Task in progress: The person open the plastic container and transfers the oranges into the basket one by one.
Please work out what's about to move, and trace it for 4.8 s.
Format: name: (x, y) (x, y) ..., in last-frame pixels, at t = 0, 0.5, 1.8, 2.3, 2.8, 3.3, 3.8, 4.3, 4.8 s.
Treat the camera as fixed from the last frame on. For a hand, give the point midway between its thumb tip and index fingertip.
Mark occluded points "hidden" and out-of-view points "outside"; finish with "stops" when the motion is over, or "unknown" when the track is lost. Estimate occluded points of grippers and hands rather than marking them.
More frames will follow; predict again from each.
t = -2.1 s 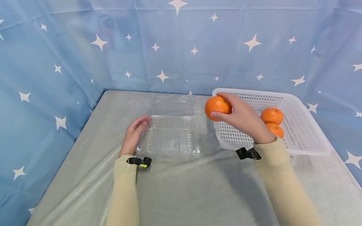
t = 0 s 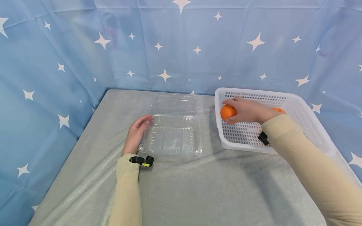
orange: (229, 113) (232, 116) (238, 120) stops
right hand: (229, 113) (234, 116) (237, 120) (238, 120) stops

